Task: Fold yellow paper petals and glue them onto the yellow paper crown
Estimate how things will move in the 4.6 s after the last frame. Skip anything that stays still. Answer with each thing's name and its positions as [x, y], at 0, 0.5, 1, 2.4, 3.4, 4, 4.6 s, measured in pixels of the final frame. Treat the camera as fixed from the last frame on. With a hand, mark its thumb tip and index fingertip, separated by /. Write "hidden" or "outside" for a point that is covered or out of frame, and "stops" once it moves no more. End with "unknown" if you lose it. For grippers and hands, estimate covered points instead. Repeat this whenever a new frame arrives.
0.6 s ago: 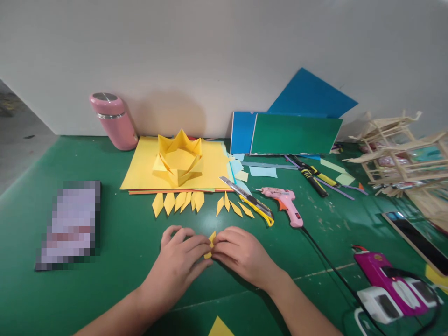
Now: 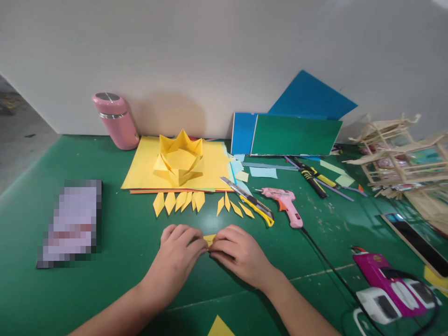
folded yellow paper petal: [209, 241] [209, 246] [209, 246] [210, 245] [210, 248] [207, 248] [211, 251]
left hand: [204, 243]/[206, 250] [202, 242]/[207, 250] [201, 242]/[206, 249] [202, 244]/[205, 248] [200, 245]/[204, 251] [200, 262]/[209, 255] [200, 262]/[213, 257]
right hand: [211, 252]/[209, 256] [211, 250]/[210, 255] [210, 246]/[213, 253] [217, 245]/[216, 249] [209, 247]/[211, 253] [209, 240]/[211, 251] [213, 244]/[211, 253]

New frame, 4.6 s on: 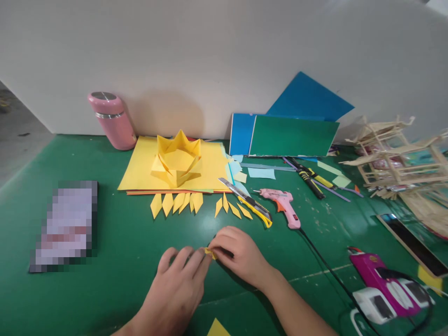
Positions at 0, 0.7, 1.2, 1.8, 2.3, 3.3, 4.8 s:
left hand: [197, 265]/[211, 259] [194, 264]/[212, 260] [197, 264]/[210, 259] [198, 262]/[213, 255] [201, 259]/[207, 255] [206, 249]/[203, 260] [205, 243]/[202, 261]
right hand: [211, 246]/[209, 255] [212, 249]/[211, 260] [222, 252]/[215, 260] [216, 247]/[213, 253] [218, 249]/[217, 256] [211, 248]/[212, 257] [213, 254]/[202, 255]

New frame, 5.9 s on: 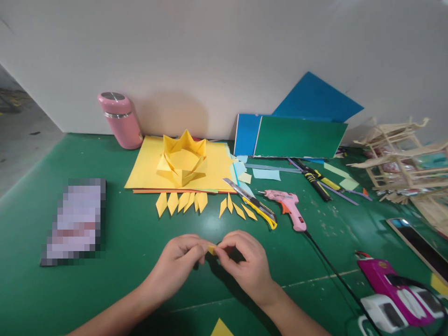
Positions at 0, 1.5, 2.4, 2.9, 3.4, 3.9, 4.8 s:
folded yellow paper petal: [211, 248] [211, 244] [216, 247] [216, 242] [214, 244] [221, 244] [217, 247]
left hand: [209, 243]/[201, 270] [212, 239]/[201, 250] [212, 253]/[204, 258] [219, 249]/[206, 262] [217, 254]/[211, 259] [214, 252]/[207, 261] [211, 256]/[208, 260]
right hand: [218, 246]/[220, 256] [213, 258]/[210, 252] [220, 252]/[210, 258] [220, 249]/[215, 255] [218, 249]/[217, 254] [217, 249]/[227, 239] [216, 254]/[231, 240]

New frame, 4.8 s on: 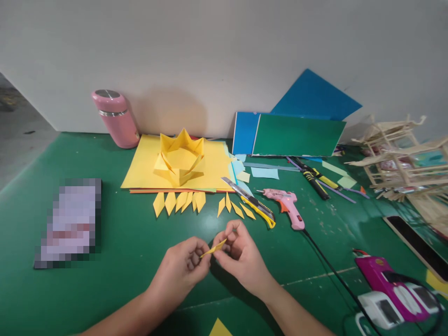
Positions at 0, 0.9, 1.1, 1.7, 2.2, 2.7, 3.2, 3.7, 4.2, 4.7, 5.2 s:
folded yellow paper petal: [215, 247] [219, 242] [219, 244] [221, 248] [218, 252] [212, 250] [219, 250] [215, 251] [213, 251] [232, 216] [238, 222]
small yellow paper sheet: [220, 329] [220, 329] [220, 329] [220, 329] [220, 329] [220, 329] [220, 329] [220, 329] [220, 329] [221, 318] [222, 307]
left hand: [209, 256]/[206, 261] [211, 251]/[207, 255] [209, 254]/[205, 256] [211, 252]/[208, 256] [212, 250]/[205, 259] [210, 250]/[201, 259] [211, 254]/[206, 263] [211, 250]/[208, 260] [212, 251]/[202, 261] [229, 297]/[219, 278] [210, 285]/[237, 290]
right hand: [213, 255]/[229, 240] [215, 246]/[232, 236] [214, 251]/[224, 234] [215, 250]/[213, 253] [210, 255]/[210, 258] [210, 249]/[212, 256] [210, 250]/[212, 258] [211, 251]/[216, 259] [216, 245]/[213, 254] [242, 222]/[229, 215] [252, 222]/[238, 222]

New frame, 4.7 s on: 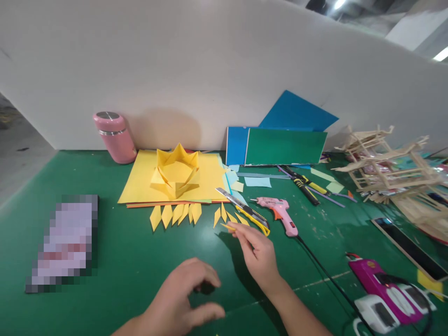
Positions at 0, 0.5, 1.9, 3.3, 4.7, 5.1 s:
small yellow paper sheet: [219, 330] [220, 320] [204, 253] [207, 264] [209, 261] [208, 255]
left hand: [228, 310]/[217, 291] [209, 300]/[235, 303] [204, 255]/[196, 256] [206, 261]/[209, 271] [201, 259]/[212, 264] [201, 258]/[211, 257]
right hand: [238, 232]/[225, 226] [247, 232]/[234, 233] [214, 255]/[217, 252] [212, 256]/[216, 258] [213, 253]/[213, 240] [211, 254]/[215, 272]

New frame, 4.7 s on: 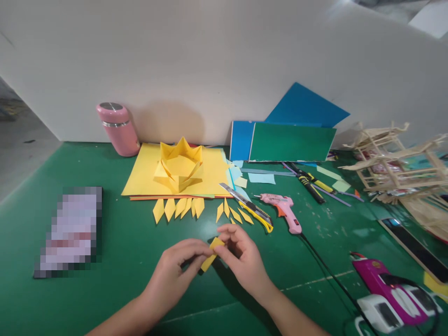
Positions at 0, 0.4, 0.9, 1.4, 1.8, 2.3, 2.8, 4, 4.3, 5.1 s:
small yellow paper sheet: [211, 254] [211, 248] [211, 247] [213, 243] [210, 250] [204, 258] [216, 242] [208, 254] [207, 251] [208, 247]
left hand: [203, 252]/[214, 257] [203, 251]/[213, 251] [206, 251]/[214, 249] [207, 257]/[215, 247] [204, 257]/[210, 252] [204, 257]/[205, 249] [196, 243]/[197, 238] [196, 251]/[201, 254] [196, 251]/[202, 251] [197, 251]/[204, 247]
right hand: [215, 246]/[216, 234] [213, 248]/[217, 265] [211, 251]/[217, 270] [210, 254]/[214, 264] [232, 229]/[234, 241] [213, 252]/[206, 250] [223, 241]/[217, 236] [218, 247]/[208, 258] [215, 255]/[203, 260] [208, 251]/[211, 261]

